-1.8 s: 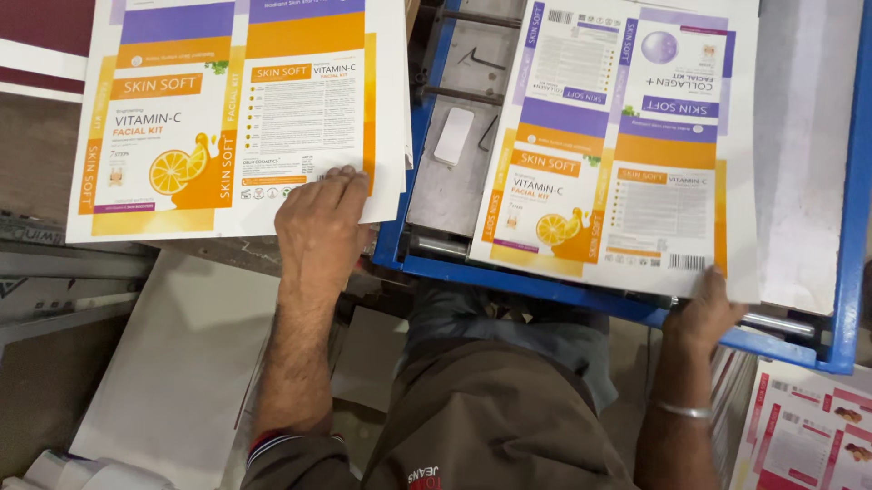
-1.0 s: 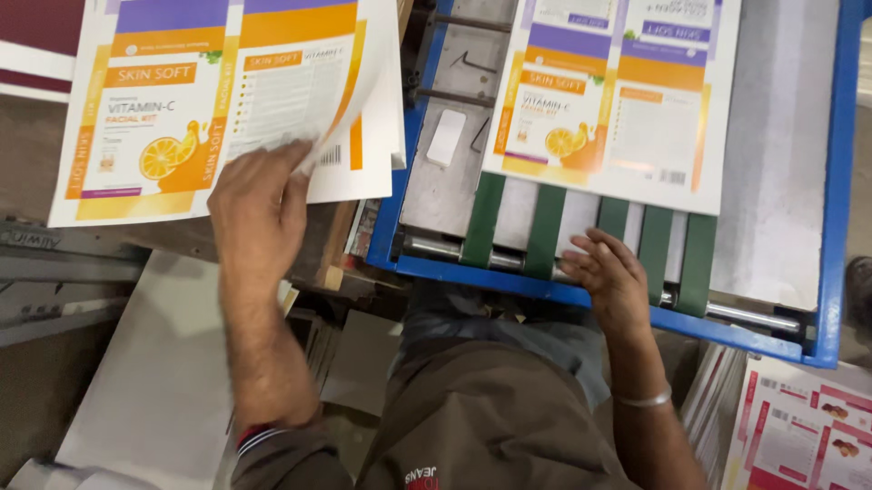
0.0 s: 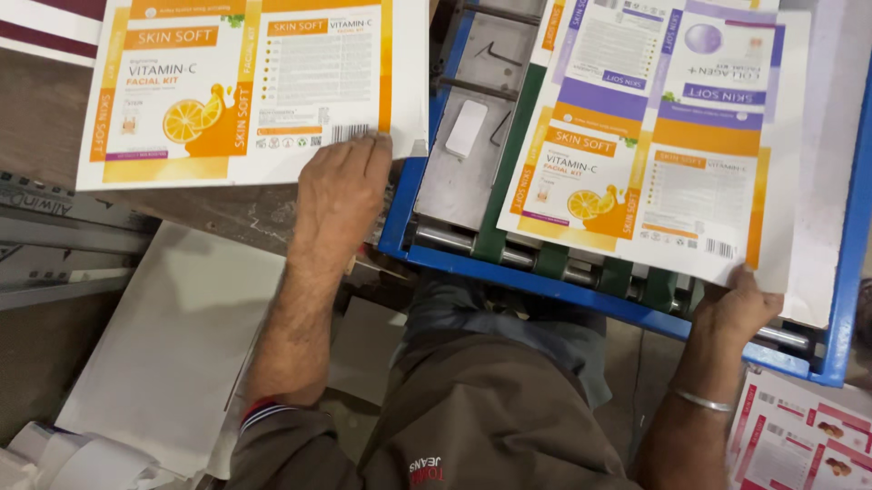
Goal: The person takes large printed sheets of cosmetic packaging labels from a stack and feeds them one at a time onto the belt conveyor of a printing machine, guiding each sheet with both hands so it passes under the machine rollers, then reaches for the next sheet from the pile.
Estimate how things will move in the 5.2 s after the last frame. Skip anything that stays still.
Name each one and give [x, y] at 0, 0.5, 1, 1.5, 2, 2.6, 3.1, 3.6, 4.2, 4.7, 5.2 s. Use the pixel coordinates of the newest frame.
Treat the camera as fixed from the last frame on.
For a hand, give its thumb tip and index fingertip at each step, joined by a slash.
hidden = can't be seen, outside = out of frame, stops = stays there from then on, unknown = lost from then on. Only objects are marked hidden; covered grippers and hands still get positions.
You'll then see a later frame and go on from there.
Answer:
printed orange and purple packaging sheet: [657, 136] [633, 181] [660, 115] [685, 84] [685, 84] [685, 84] [685, 84] hidden hidden hidden hidden
printed orange and purple packaging sheet: [256, 68] [266, 49] [269, 34] [278, 41] [453, 137] [678, 184] [659, 212] [690, 180] [719, 154] stops
printed orange and purple packaging sheet: hidden hidden hidden hidden [194, 115] [326, 129] [326, 94] [335, 97] [343, 101] [485, 146] [665, 168]
printed orange and purple packaging sheet: hidden hidden hidden hidden hidden hidden hidden hidden hidden [296, 135] [352, 138]
left hand: [375, 162]/[381, 141] [373, 180]/[370, 141] [368, 180]/[376, 148] [356, 178]/[369, 139] [546, 293]/[543, 238] [432, 197]/[436, 186] [425, 196]/[417, 155] [420, 209]/[423, 186] [401, 217]/[417, 183] [567, 295]/[564, 246] [430, 202]/[436, 183]
right hand: [748, 258]/[767, 236] [702, 336]/[715, 317] [715, 244]/[715, 234] [640, 261]/[627, 247] [583, 244]/[575, 222] [756, 271]/[778, 257] [717, 332]/[733, 310] [726, 257]/[738, 246] [650, 274]/[636, 260] [596, 238]/[583, 221] [751, 265]/[771, 251]

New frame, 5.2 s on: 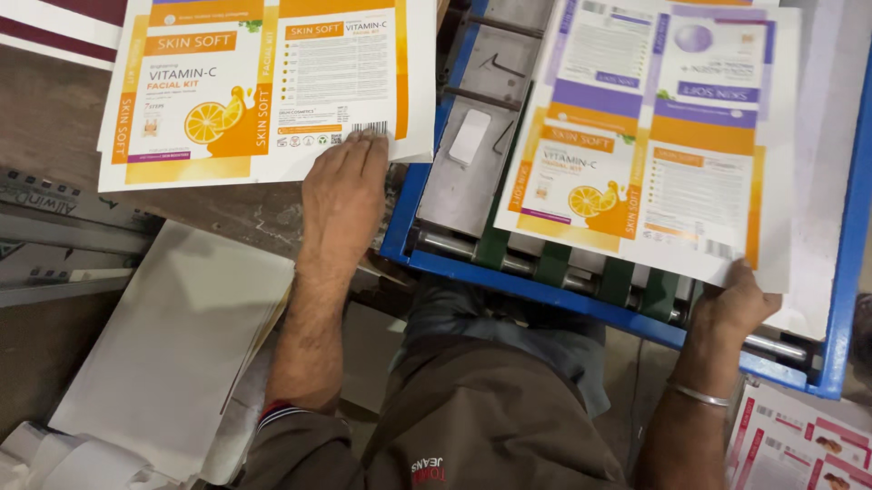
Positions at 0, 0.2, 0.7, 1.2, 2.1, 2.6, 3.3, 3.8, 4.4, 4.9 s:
printed orange and purple packaging sheet: [647, 136] [652, 163] [626, 184] [640, 128] [671, 59] [689, 19] [689, 19] hidden hidden hidden
printed orange and purple packaging sheet: [270, 75] [275, 78] [267, 44] [260, 50] [615, 130] [666, 169] [707, 146] [688, 50] stops
printed orange and purple packaging sheet: hidden hidden hidden hidden [282, 93] [282, 71] [282, 36] [283, 36] [278, 67] [198, 89]
left hand: [373, 163]/[378, 139] [380, 167]/[380, 151] [367, 157]/[367, 134] [370, 161]/[376, 122] [449, 157]/[424, 100] unknown
right hand: [745, 250]/[768, 236] [738, 284]/[766, 271] [706, 320]/[715, 306] [656, 247]/[641, 234] [719, 235]/[738, 211] [745, 279]/[768, 262] [714, 314]/[742, 294] [680, 254]/[667, 239] [664, 263]/[648, 250] [646, 248]/[629, 231]

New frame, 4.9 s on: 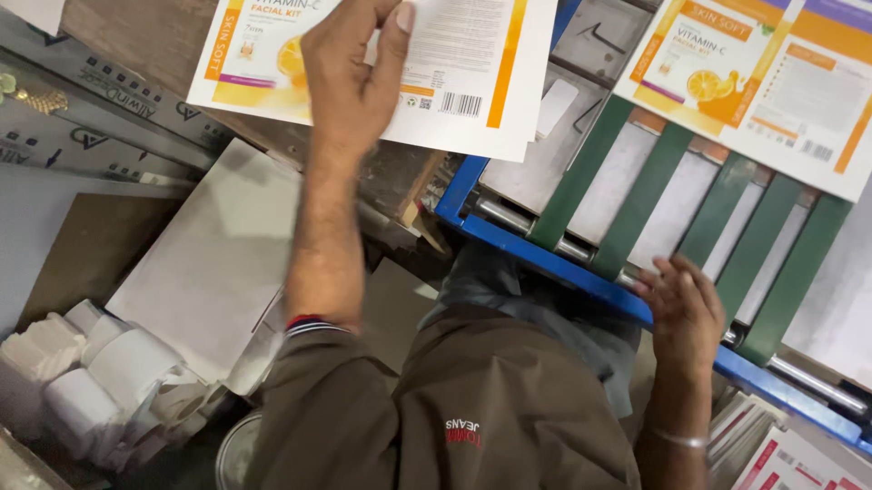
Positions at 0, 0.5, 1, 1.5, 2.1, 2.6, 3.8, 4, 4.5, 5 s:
printed orange and purple packaging sheet: [300, 41] [643, 110] [759, 168] [790, 102] outside outside hidden hidden hidden hidden
printed orange and purple packaging sheet: [470, 75] [470, 75] outside outside outside [635, 73] [742, 170] [759, 133] [807, 86] [807, 86]
printed orange and purple packaging sheet: hidden hidden hidden hidden [514, 64] [514, 64] outside outside outside [485, 24]
left hand: [426, 32]/[431, 24] [546, 226]/[545, 190] [474, 142]/[486, 123] [462, 161]/[477, 106] [442, 97]/[453, 60] [553, 215]/[553, 146] [456, 130]/[476, 103] [458, 144]/[478, 105] [459, 170]/[469, 117] [537, 206]/[562, 157]
right hand: [687, 268]/[674, 247] [724, 232]/[741, 204] [785, 324]/[820, 307] [805, 255]/[820, 244] [691, 247]/[680, 230] [716, 236]/[728, 213] [772, 326]/[797, 310] [799, 283]/[817, 271] [725, 273]/[710, 259] [645, 249]/[628, 219]

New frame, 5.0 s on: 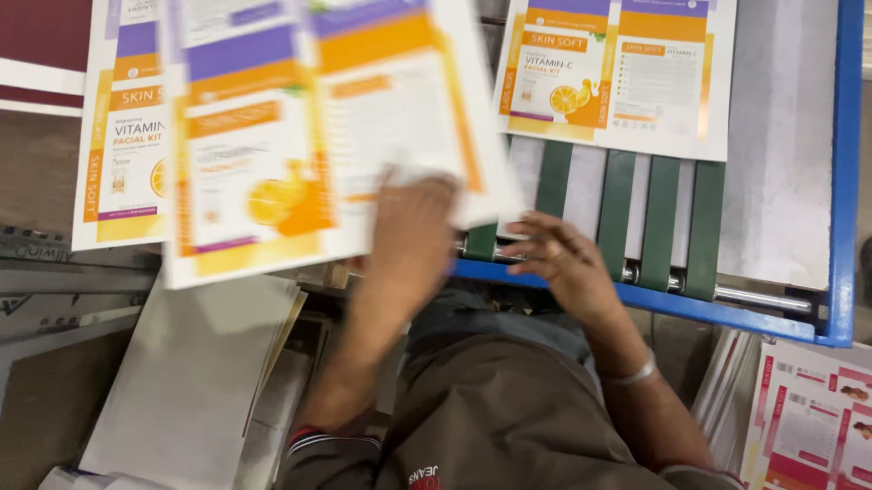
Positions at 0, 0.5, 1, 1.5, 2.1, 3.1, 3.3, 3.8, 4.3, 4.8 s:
printed orange and purple packaging sheet: [327, 95] [561, 94] [608, 157] [611, 130] [605, 81] [605, 81] [605, 81] [605, 81] hidden hidden
printed orange and purple packaging sheet: [125, 129] [125, 129] [224, 104] [227, 93] [226, 92] [609, 107] [616, 138] [599, 170] [598, 108] [627, 57]
printed orange and purple packaging sheet: hidden hidden hidden hidden hidden [226, 104] [226, 104] [236, 96] [232, 85] [227, 90]
left hand: [441, 234]/[444, 184] [391, 228]/[374, 177] [349, 217]/[346, 178] [340, 219]/[340, 174] [321, 216]/[329, 169] [357, 186]/[361, 149] [357, 197]/[363, 167] [359, 219]/[361, 176] [359, 210]/[364, 175] [316, 197]/[324, 150]
right hand: [554, 237]/[533, 214] [672, 208]/[687, 186] [703, 278]/[726, 254] [703, 246]/[722, 238] [628, 231]/[614, 220] [716, 219]/[736, 199] [720, 246]/[739, 227] [689, 308]/[712, 286] [668, 223]/[668, 208] [612, 241]/[596, 227]

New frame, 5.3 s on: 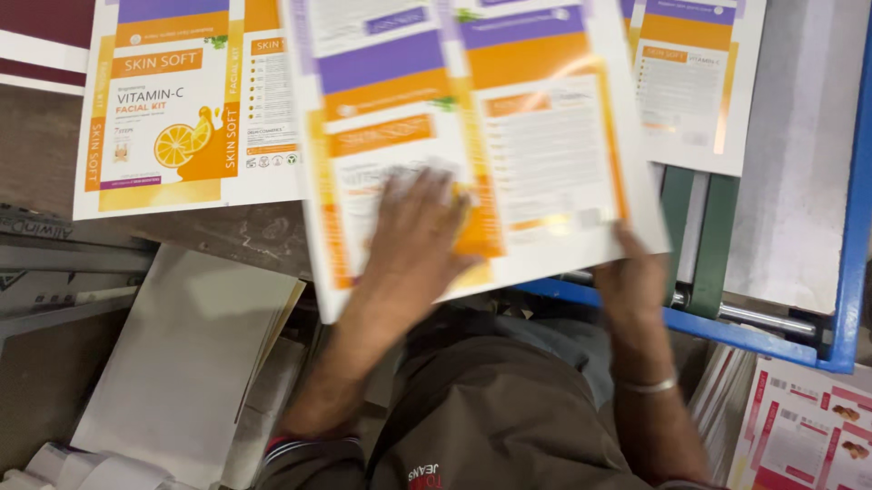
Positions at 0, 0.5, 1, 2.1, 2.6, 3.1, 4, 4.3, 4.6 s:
printed orange and purple packaging sheet: [470, 109] [640, 138] [612, 188] [641, 82] [641, 82] [641, 82] hidden hidden hidden
printed orange and purple packaging sheet: [191, 88] [239, 83] [245, 86] [234, 81] [423, 94] [646, 122] [621, 157] [624, 124] [621, 94]
printed orange and purple packaging sheet: hidden hidden hidden [374, 153] [374, 153] [239, 90] [254, 77] [253, 80] [249, 85]
left hand: [482, 263]/[464, 195] [371, 179]/[375, 146] [369, 200]/[374, 169] [320, 182]/[319, 142] [528, 286]/[525, 227] [370, 184]/[378, 146] [372, 208]/[378, 169] [373, 210]/[380, 168] [351, 205]/[354, 161]
right hand: [619, 226]/[616, 210] [746, 252]/[768, 235] [701, 339]/[711, 325] [630, 262]/[615, 249] [563, 235]/[553, 211] [732, 246]/[757, 238] [703, 279]/[721, 262] [676, 239]/[672, 227] [641, 260]/[628, 249]

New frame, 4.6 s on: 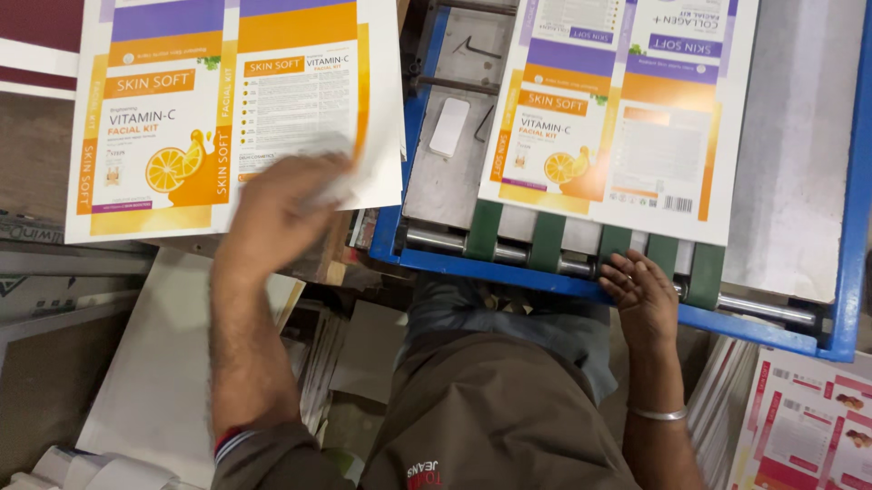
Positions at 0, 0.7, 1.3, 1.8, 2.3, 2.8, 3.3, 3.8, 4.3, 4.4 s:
printed orange and purple packaging sheet: [232, 82] [489, 100] [634, 144] [614, 178] [619, 118] [623, 63] stops
printed orange and purple packaging sheet: hidden [199, 90] [234, 83] [239, 78] [237, 77] [241, 76] [366, 104] [585, 111] [619, 169] [611, 179]
printed orange and purple packaging sheet: hidden hidden hidden hidden hidden hidden [135, 109] [135, 109] [236, 90] [240, 89]
left hand: [342, 203]/[344, 158] [453, 238]/[426, 178] [360, 192]/[369, 168] [360, 204]/[369, 168] [366, 197]/[372, 165] [353, 205]/[356, 165] [500, 251]/[499, 202] [392, 198]/[370, 147] [358, 196]/[363, 169] [360, 207]/[363, 171]
right hand: [640, 254]/[627, 242] [633, 219]/[635, 200] [732, 263]/[751, 243] [701, 313]/[715, 296] [687, 239]/[686, 223] [645, 256]/[632, 244] [544, 251]/[524, 218] [715, 226]/[729, 206] [720, 306]/[739, 290] [711, 318]/[729, 303]

